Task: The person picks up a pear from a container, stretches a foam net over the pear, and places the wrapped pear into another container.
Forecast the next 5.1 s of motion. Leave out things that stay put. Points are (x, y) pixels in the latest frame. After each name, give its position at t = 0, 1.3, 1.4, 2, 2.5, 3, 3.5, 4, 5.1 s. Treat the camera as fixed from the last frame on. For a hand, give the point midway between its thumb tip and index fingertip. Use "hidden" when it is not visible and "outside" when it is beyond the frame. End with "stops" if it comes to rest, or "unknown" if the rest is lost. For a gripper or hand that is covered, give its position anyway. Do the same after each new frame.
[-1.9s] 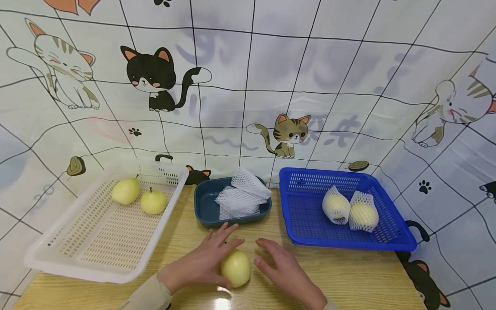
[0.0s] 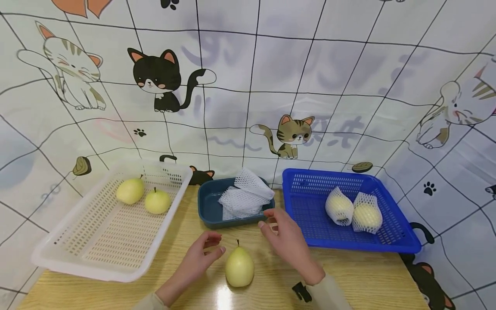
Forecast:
white foam net: (253, 184) (249, 182) (249, 182) (247, 185) (246, 206) (243, 219) (244, 217) (237, 215) (251, 259)
left hand: (226, 242) (218, 232) (218, 232) (219, 231) (225, 228) (229, 223) (236, 235) (235, 233) (241, 231)
right hand: (264, 219) (264, 185) (264, 185) (265, 189) (265, 210) (261, 223) (261, 220) (256, 219) (247, 225)

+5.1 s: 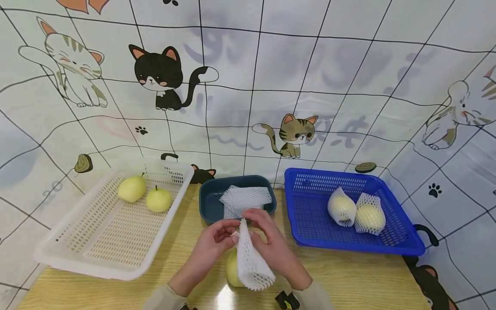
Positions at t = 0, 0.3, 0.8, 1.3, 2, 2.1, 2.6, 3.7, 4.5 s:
white foam net: (252, 259) (252, 260) (231, 260) (259, 259) (260, 254) (259, 256) (237, 258) (244, 234) (242, 238)
left hand: (242, 231) (240, 233) (234, 227) (237, 227) (247, 232) (249, 236) (243, 238) (234, 227) (232, 233)
right hand: (248, 225) (253, 226) (253, 237) (259, 235) (255, 235) (255, 234) (255, 234) (253, 226) (252, 233)

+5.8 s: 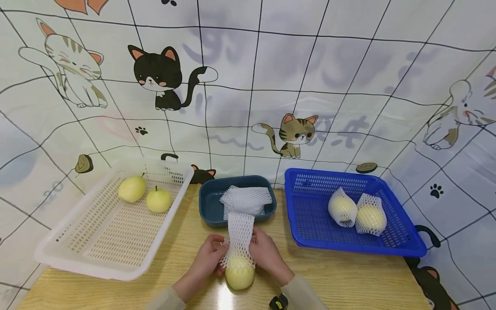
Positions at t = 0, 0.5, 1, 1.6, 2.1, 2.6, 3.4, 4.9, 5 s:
yellow pear: (240, 271) (240, 275) (238, 259) stops
white foam net: (239, 242) (244, 246) (245, 246) (238, 245) (239, 247) (242, 247) (236, 255) stops
left hand: (230, 243) (231, 244) (230, 236) (225, 237) (228, 238) (231, 234) (226, 242) (224, 254) (224, 256)
right hand: (248, 235) (253, 244) (255, 242) (252, 238) (253, 234) (248, 236) (250, 240) (250, 248) (251, 250)

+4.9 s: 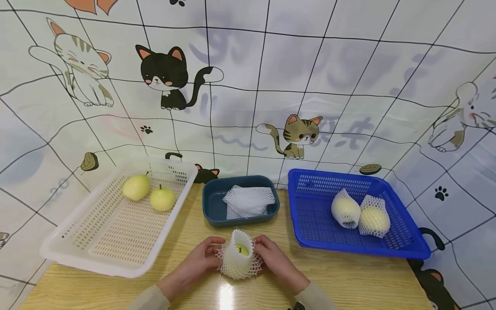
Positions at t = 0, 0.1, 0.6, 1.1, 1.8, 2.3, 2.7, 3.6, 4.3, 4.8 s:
yellow pear: (239, 259) (239, 259) (240, 260) (240, 260) (242, 258) (240, 260) (241, 255) (244, 240) (239, 234) (240, 231)
white foam net: (239, 257) (239, 257) (240, 261) (240, 260) (241, 258) (240, 259) (241, 253) (244, 239) (239, 233) (240, 231)
left hand: (227, 253) (227, 255) (227, 256) (229, 253) (241, 255) (241, 263) (241, 257) (241, 237) (240, 231) (240, 229)
right hand: (253, 248) (254, 250) (257, 252) (259, 251) (245, 260) (244, 263) (246, 256) (256, 242) (257, 241) (256, 253)

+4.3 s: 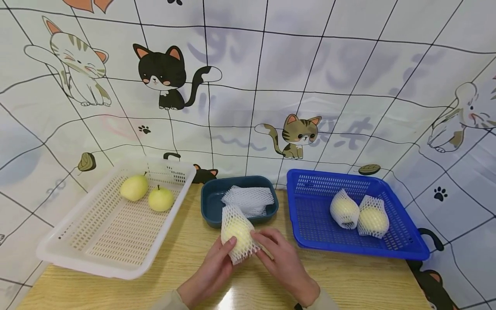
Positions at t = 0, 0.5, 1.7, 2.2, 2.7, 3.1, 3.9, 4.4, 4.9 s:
yellow pear: (238, 235) (239, 232) (259, 230) (257, 232) (261, 230) (272, 227) (316, 201) (325, 191) (321, 197)
white foam net: (238, 234) (238, 231) (260, 229) (257, 232) (262, 230) (272, 227) (316, 201) (325, 192) (321, 198)
left hand: (238, 231) (239, 229) (249, 238) (244, 242) (249, 252) (237, 242) (225, 233) stops
right hand: (256, 242) (255, 254) (270, 221) (263, 226) (266, 224) (277, 221) (323, 192) (328, 184) (321, 193)

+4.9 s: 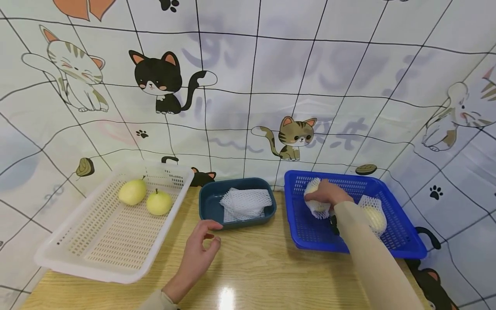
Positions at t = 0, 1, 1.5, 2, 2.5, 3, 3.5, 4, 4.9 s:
left hand: (223, 234) (225, 233) (213, 226) (179, 234) (180, 227) (149, 208) (149, 199) (163, 196) (168, 199)
right hand: (318, 194) (317, 193) (314, 191) (292, 202) (255, 218) (188, 251) (162, 270) stops

